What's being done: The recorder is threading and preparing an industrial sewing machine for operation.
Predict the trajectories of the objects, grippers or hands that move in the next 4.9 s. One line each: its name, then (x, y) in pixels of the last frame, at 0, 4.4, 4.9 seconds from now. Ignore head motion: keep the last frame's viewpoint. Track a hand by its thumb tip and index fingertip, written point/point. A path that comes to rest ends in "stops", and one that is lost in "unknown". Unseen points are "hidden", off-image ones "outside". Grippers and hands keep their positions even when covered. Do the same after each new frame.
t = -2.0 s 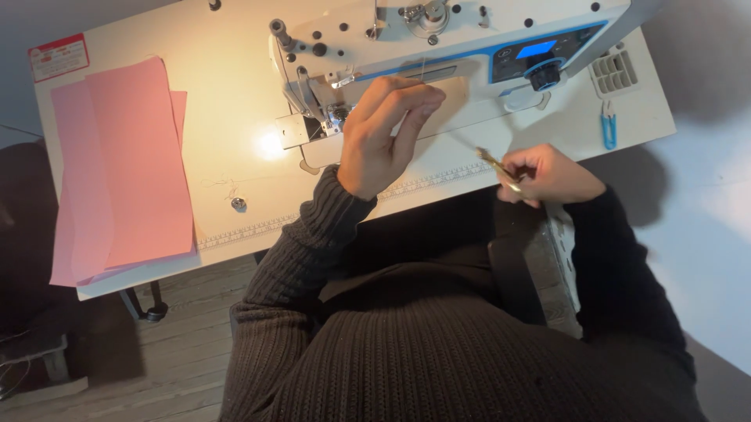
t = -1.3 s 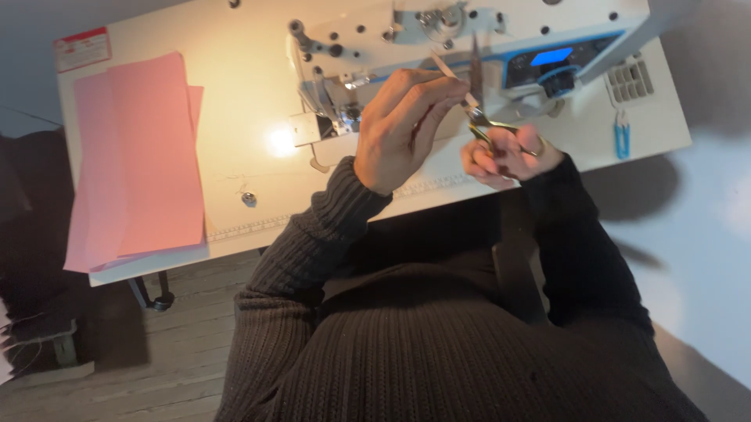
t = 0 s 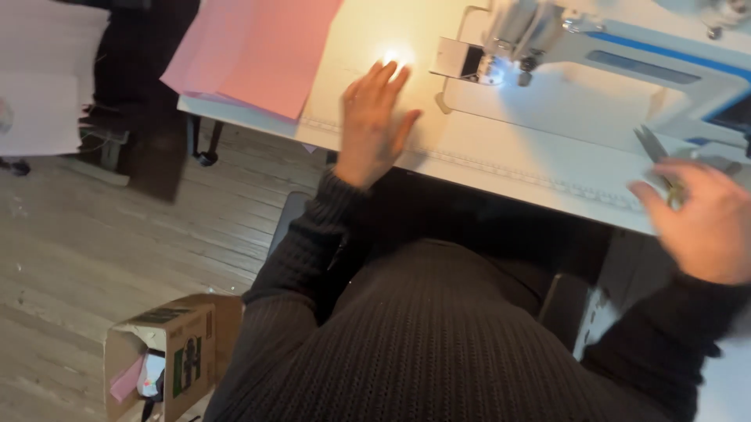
left hand: (418, 107)/(403, 68) (505, 233)/(513, 228) (455, 226)/(460, 191)

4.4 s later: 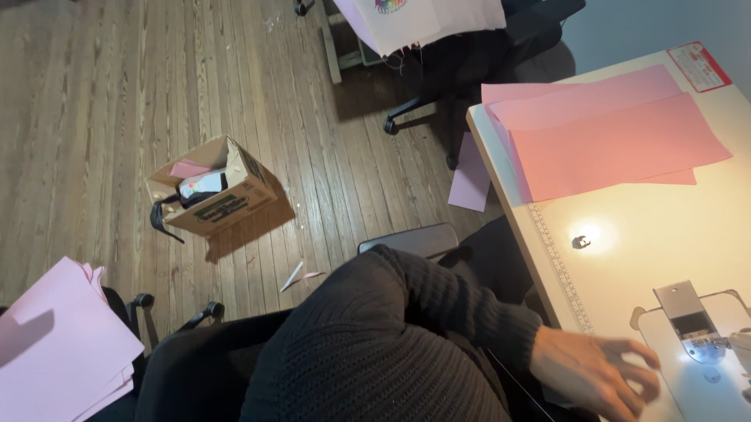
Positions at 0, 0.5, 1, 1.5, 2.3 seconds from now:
left hand: (612, 421)/outside (573, 366)/(614, 352) outside outside (652, 230)/(642, 228)

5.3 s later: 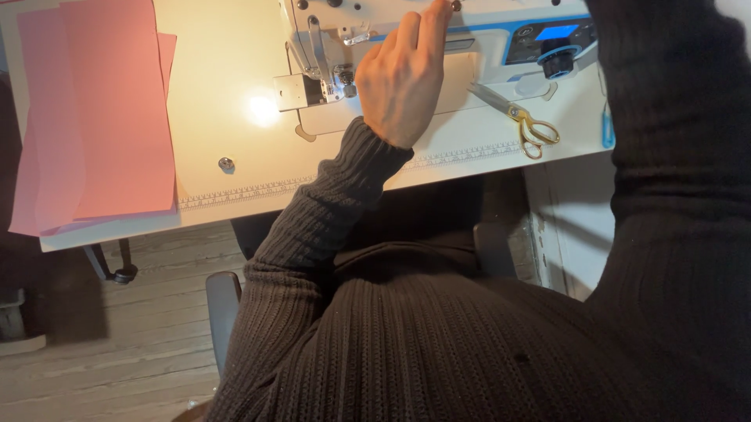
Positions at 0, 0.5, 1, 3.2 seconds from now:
left hand: (435, 22)/outside (436, 24)/(438, 0) (430, 35)/(432, 12) (426, 249)/(426, 243)

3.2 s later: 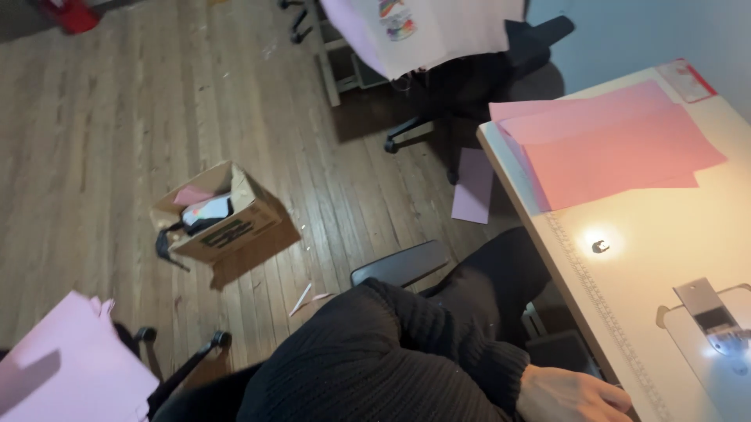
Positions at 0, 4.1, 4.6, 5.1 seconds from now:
left hand: outside (216, 189)/(298, 115) (216, 193)/(296, 121) (252, 184)/(330, 129)

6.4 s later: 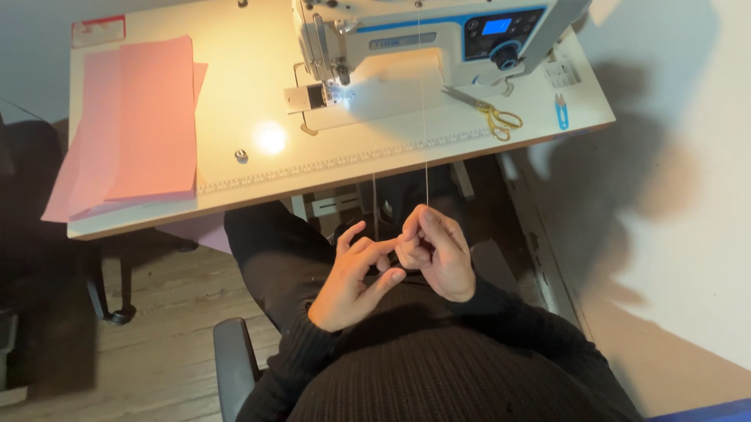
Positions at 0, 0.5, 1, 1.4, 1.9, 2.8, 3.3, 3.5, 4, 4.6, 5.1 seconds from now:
white sewing thread: (426, 182) (439, 173) (451, 157) (459, 133) (470, 117) (460, 106) (463, 112) (465, 113) (469, 104) (453, 109) (444, 89)
left hand: (401, 276)/(404, 242) (408, 279)/(390, 280) (427, 277)/(410, 267) (450, 249)/(426, 239) (452, 215)/(432, 210) (447, 203)/(432, 200) (440, 195)/(430, 195) (436, 197)/(428, 198) (444, 218)/(433, 214) (449, 238)/(436, 226) (446, 236)/(432, 226)
right hand: (429, 212)/(414, 240) (447, 193)/(423, 221) (464, 173)/(437, 196) (474, 149)/(448, 171) (484, 131)/(460, 148) (471, 120)/(455, 137) (476, 127)/(462, 141) (478, 129)/(464, 143) (485, 122)/(469, 133) (465, 129)/(453, 139) (459, 115)/(443, 113)

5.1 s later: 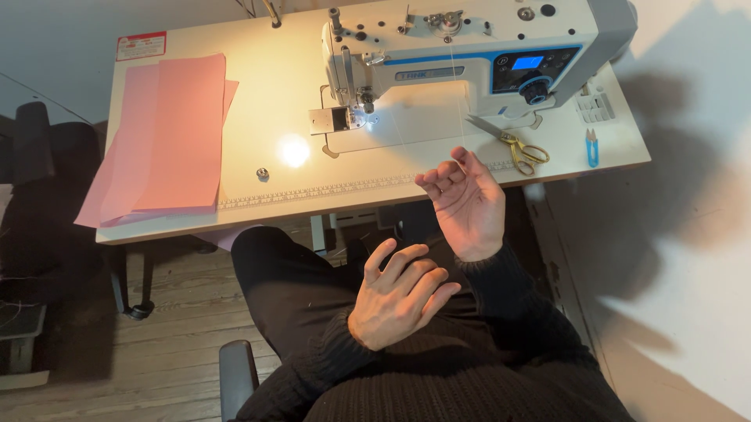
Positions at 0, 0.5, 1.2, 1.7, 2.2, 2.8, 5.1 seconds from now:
white sewing thread: (460, 131) (468, 129) (480, 125) (499, 109) (480, 105) (491, 104) (512, 91)
left hand: (455, 284)/(441, 272) (456, 285)/(442, 273) (460, 285)/(447, 268) (454, 284)/(441, 269) (431, 272)/(415, 264) (299, 63)/(315, 57) unknown
right hand: (475, 159)/(457, 155) (480, 153)/(466, 152) (495, 149)/(481, 149) (521, 135)/(507, 136) (503, 125)/(490, 126) (509, 127)/(495, 127) (534, 125)/(520, 133)

